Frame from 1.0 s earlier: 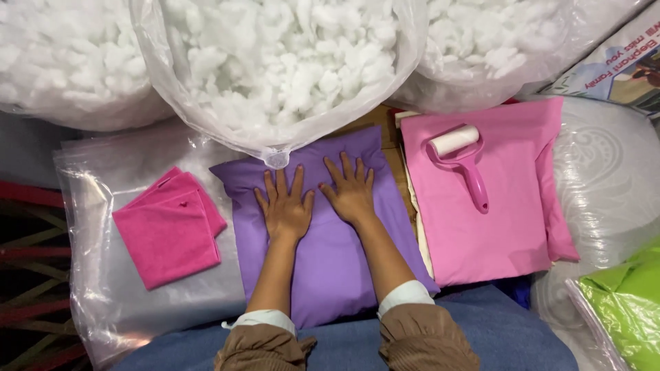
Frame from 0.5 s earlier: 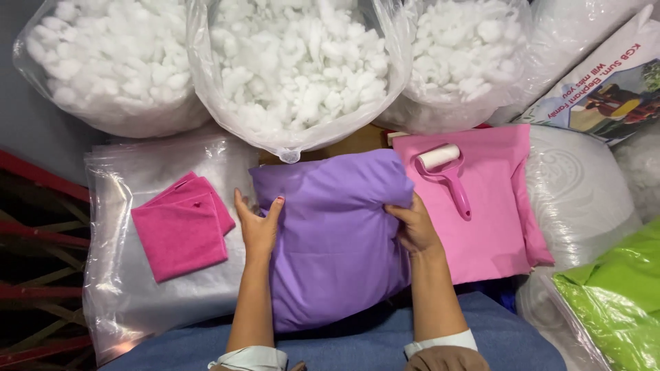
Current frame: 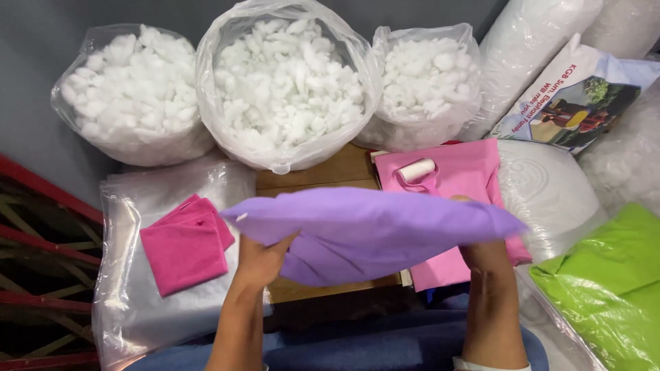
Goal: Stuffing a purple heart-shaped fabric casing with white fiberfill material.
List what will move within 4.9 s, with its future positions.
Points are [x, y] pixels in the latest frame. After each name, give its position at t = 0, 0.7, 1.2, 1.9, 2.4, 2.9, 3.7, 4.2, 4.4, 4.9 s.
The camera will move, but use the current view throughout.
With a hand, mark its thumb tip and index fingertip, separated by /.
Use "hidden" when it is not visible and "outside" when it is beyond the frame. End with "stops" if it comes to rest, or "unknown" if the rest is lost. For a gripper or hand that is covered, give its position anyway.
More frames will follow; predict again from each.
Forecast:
purple stuffed pillow: [366, 233] [325, 251] [326, 253] [325, 258] [342, 217] [311, 244] [323, 229] [320, 221] [324, 229] [325, 220]
left hand: [299, 229]/[288, 205] [319, 238]/[299, 215] [317, 244]/[302, 223] [295, 226]/[262, 206] [262, 213]/[240, 190] [282, 255]/[281, 241] [316, 220]/[303, 199] [326, 252]/[313, 230] [328, 260]/[314, 243] [299, 274]/[299, 266]
right hand: [412, 215]/[435, 179] [366, 213]/[380, 195] [333, 238]/[340, 215] [322, 217]/[326, 206] [402, 213]/[408, 217] [347, 280]/[339, 266] [326, 213]/[332, 193] [341, 242]/[344, 220] [344, 262]/[345, 238] [359, 281]/[347, 257]

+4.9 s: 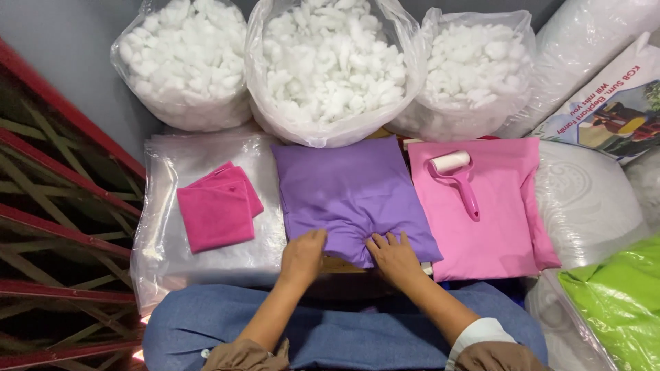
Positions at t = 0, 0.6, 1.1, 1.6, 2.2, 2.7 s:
purple stuffed pillow: [351, 201] [359, 173] [365, 187] [365, 181] [363, 181] [356, 206]
left hand: [320, 250]/[322, 242] [324, 184]/[324, 188] [305, 231]/[309, 230] [341, 217]/[335, 223] [349, 215]/[341, 210] [335, 202]/[336, 202]
right hand: [377, 265]/[368, 241] [349, 222]/[341, 188] [373, 229]/[362, 228] [371, 196]/[366, 187] [358, 210]/[360, 209] [354, 232]/[364, 208]

